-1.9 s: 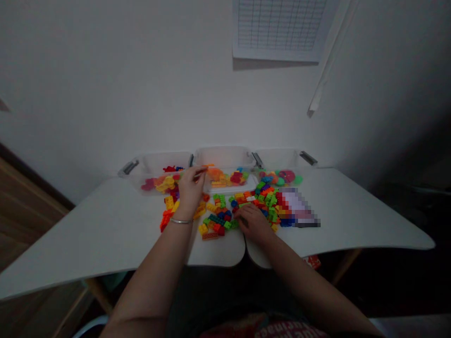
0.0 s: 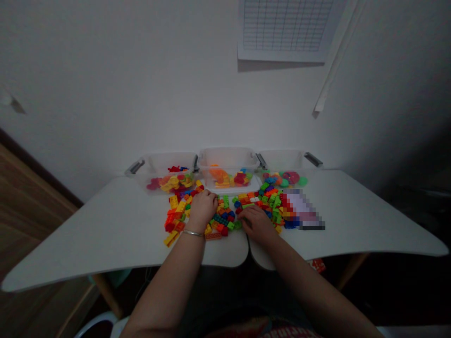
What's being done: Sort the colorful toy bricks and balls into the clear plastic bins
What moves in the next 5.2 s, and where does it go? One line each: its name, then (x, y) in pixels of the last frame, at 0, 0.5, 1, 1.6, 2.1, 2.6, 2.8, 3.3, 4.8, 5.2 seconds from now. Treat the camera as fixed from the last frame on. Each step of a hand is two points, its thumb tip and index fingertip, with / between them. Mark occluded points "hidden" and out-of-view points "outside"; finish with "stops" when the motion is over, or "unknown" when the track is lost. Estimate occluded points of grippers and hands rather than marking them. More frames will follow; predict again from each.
small lime green brick: (218, 199) (216, 191) (206, 174) hidden hidden hidden hidden hidden hidden hidden
left hand: (216, 198)/(216, 200) (216, 194)/(214, 193) (205, 179)/(204, 176) (217, 173)/(216, 167) (210, 180)/(204, 165) (190, 205)/(176, 199) (189, 201)/(177, 196) (188, 194)/(180, 188) (201, 187)/(202, 182) (223, 196)/(226, 194)
right hand: (244, 220)/(238, 221) (244, 220)/(238, 220) (245, 220)/(238, 221) (245, 221)/(239, 221) (245, 220)/(239, 220) (233, 231)/(230, 220) (221, 244)/(218, 223) (217, 226)/(214, 212) (210, 218)/(205, 208) (248, 206)/(242, 198)

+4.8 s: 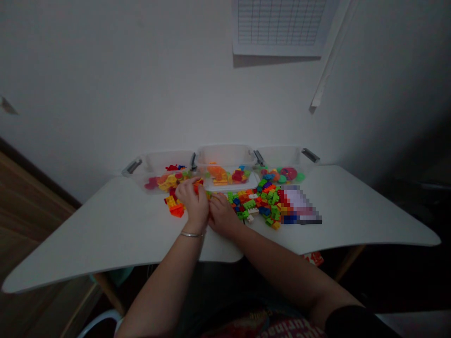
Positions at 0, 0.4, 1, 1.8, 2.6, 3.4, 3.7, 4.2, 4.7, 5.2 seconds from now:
long lime green brick: hidden hidden hidden hidden (234, 198) (235, 196) (246, 171) (239, 155) (229, 170) (229, 170)
left hand: (199, 184)/(199, 180) (221, 193)/(224, 191) (234, 208)/(238, 200) (235, 206)/(237, 196) (229, 201)/(231, 193) (220, 196)/(223, 193) (215, 195)/(218, 191) stops
right hand: (208, 215)/(203, 205) (246, 202)/(240, 194) (247, 204)/(245, 199) (249, 200)/(246, 200) (234, 201)/(231, 193) (238, 200)/(237, 192) (249, 176)/(249, 171) (242, 163)/(242, 162) (241, 172)/(240, 161) (230, 203)/(226, 194)

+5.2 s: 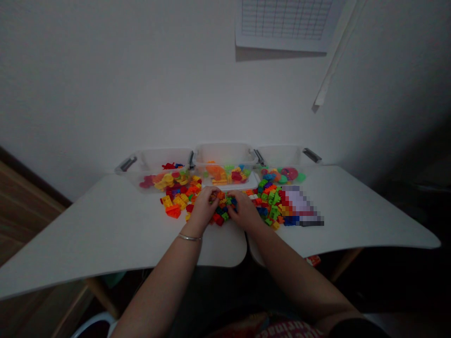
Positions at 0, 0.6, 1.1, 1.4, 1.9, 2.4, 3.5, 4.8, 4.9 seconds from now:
small red brick: hidden (227, 197) (229, 190) (239, 168) (240, 160) hidden hidden hidden hidden
left hand: (215, 198)/(220, 193) (217, 201)/(222, 195) (218, 194)/(214, 191) (218, 194)/(214, 191) (219, 194)/(218, 192) (220, 196)/(218, 192) (224, 200)/(225, 195) (230, 208)/(231, 200) (230, 207)/(231, 200)
right hand: (230, 205)/(225, 196) (227, 201)/(223, 194) (230, 193)/(227, 188) (240, 174)/(237, 167) (241, 165)/(239, 158) (238, 170)/(237, 160) (227, 196)/(227, 196) (236, 174)/(234, 161) (236, 175)/(234, 161)

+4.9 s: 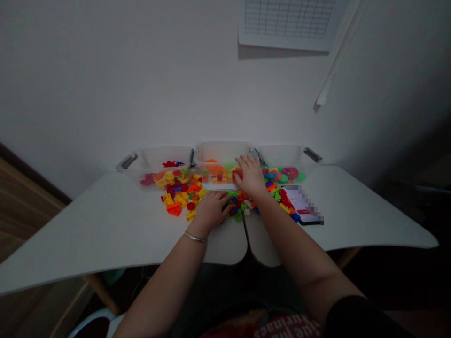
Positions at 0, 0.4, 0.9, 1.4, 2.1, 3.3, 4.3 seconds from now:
small yellow brick: hidden hidden hidden (268, 193) (279, 176) hidden hidden
right hand: (237, 173)/(236, 159) (260, 183)/(256, 176) (267, 198)/(266, 195) (266, 192)/(264, 193) (274, 180)/(273, 182) (239, 172)/(237, 160) (278, 198)/(271, 185)

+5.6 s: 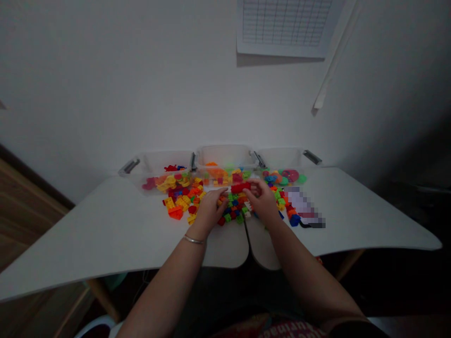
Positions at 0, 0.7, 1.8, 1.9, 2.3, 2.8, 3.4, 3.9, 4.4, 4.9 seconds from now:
long red brick: (240, 187) (238, 177) (238, 177) (238, 177) (238, 177) (238, 177) hidden hidden hidden hidden
lime green studded brick: hidden hidden (272, 196) (270, 195) (271, 194) (239, 197) (242, 178) (245, 165) (236, 173) (236, 173)
left hand: (227, 200)/(227, 191) (225, 202)/(230, 198) (226, 203)/(231, 202) (226, 203)/(231, 202) (226, 203)/(231, 202) (232, 206)/(233, 198) (224, 198)/(227, 191) (226, 204)/(230, 203) stops
right hand: (244, 189)/(247, 183) (245, 169)/(244, 165) (266, 199)/(275, 194) (266, 198)/(274, 195) (267, 193)/(274, 189) (239, 202)/(242, 190) (245, 182)/(247, 180) (247, 164)/(244, 163) (242, 171)/(240, 164) (237, 202)/(233, 200)

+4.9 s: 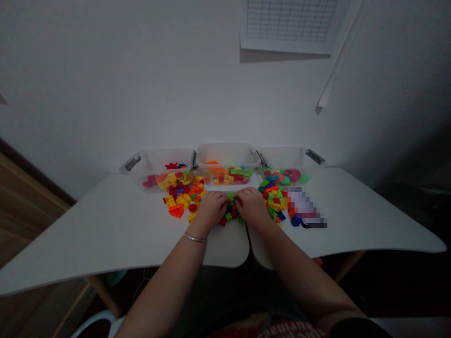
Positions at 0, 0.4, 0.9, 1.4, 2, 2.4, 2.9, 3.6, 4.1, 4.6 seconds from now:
small blue brick: hidden hidden hidden (240, 200) (254, 158) (244, 166) (244, 171) stops
right hand: (238, 201)/(235, 199) (238, 202)/(234, 203) (236, 202)/(235, 202) (241, 200)/(239, 201) (258, 163)/(255, 161) (249, 163)/(248, 165) (249, 183)/(248, 175) (246, 207)/(250, 202) (248, 209)/(248, 205) (251, 209)/(251, 199)

